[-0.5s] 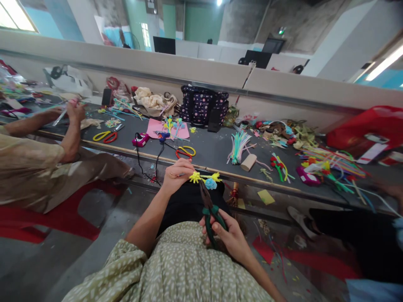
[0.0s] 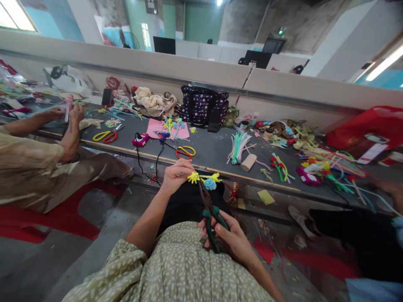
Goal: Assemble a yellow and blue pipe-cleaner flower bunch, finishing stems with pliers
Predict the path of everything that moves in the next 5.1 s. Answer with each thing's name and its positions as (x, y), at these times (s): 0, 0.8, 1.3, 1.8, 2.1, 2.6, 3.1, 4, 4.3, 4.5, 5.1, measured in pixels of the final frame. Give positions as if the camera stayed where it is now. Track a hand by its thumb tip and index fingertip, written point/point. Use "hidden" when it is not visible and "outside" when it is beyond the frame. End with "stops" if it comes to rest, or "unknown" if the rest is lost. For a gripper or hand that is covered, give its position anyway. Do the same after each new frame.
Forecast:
yellow and blue pipe-cleaner flower bunch: (204, 179) (205, 178) (204, 178) (205, 178) (206, 176) (196, 164) (201, 165) (205, 171) stops
left hand: (194, 176)/(195, 176) (194, 176)/(195, 177) (194, 176)/(195, 177) (195, 176)/(195, 176) (194, 175)/(194, 173) (196, 169)/(192, 167) (193, 172)/(193, 170) (194, 174)/(196, 173) stops

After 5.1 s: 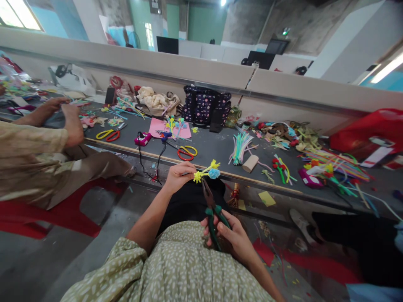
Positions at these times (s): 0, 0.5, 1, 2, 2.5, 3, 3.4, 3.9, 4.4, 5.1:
yellow and blue pipe-cleaner flower bunch: (207, 171) (207, 170) (207, 172) (207, 172) (207, 172) (207, 170) (199, 163) (197, 162) (196, 164) (198, 166)

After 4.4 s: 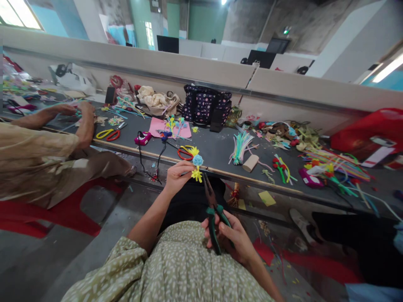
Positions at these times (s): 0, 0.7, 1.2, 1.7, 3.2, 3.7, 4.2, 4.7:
right hand: (221, 224)/(216, 223) (215, 223)/(212, 223) (213, 220)/(211, 220) (216, 223)/(213, 224) (213, 218)/(212, 217) (217, 223)/(214, 222) stops

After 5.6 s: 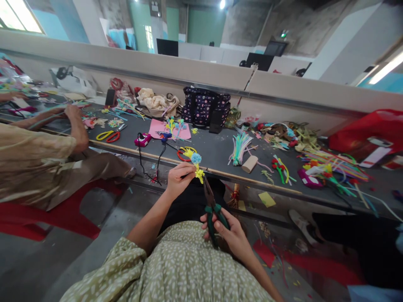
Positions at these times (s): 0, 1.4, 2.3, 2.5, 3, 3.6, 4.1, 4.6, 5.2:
yellow and blue pipe-cleaner flower bunch: (196, 163) (196, 164) (196, 164) (196, 164) (196, 164) (192, 164) (194, 163) (188, 159) (185, 163)
left hand: (195, 173)/(198, 174) (197, 173)/(199, 174) (199, 174)/(200, 175) (198, 174)/(200, 174) (198, 174)/(199, 175) (195, 172)/(196, 171) (199, 172)/(198, 166) (194, 167)/(187, 168) (194, 166)/(191, 162)

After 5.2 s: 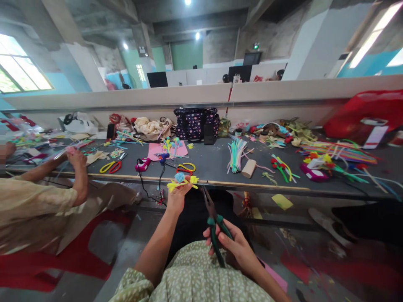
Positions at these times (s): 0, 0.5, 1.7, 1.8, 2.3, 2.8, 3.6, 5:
yellow and blue pipe-cleaner flower bunch: (183, 181) (184, 188) stops
left hand: (191, 183)/(188, 179) (195, 186)/(191, 188) (195, 191)/(192, 192) (195, 191)/(193, 191) (194, 191)/(193, 190) (193, 192)/(192, 191) (193, 190)/(191, 189) (194, 196)/(192, 195)

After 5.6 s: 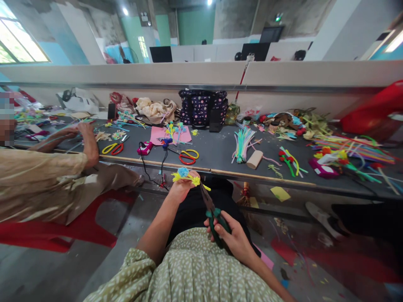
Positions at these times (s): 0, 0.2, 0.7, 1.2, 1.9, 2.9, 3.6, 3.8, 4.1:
yellow and blue pipe-cleaner flower bunch: (187, 177) (186, 176) (186, 176) (186, 176) (186, 176) (186, 175) (188, 174) (190, 174) (189, 168)
green-handled needle-nose pliers: (213, 213) (213, 213) (214, 214) (214, 213) (215, 214) (214, 212) (218, 207) (218, 207) (225, 202)
left hand: (196, 183)/(196, 181) (196, 183)/(195, 182) (197, 183)/(194, 181) (196, 183)/(195, 180) (195, 183)/(195, 180) (195, 181)/(194, 179) (196, 178)/(195, 175) (198, 179)/(195, 176) (195, 174)/(195, 170)
right hand: (214, 224)/(214, 225) (217, 226)/(215, 227) (220, 227)/(215, 226) (216, 223)/(215, 225) (219, 226)/(214, 225) (217, 225)/(215, 225) (218, 218)/(216, 213) (217, 218)/(215, 214) (226, 214)/(225, 213)

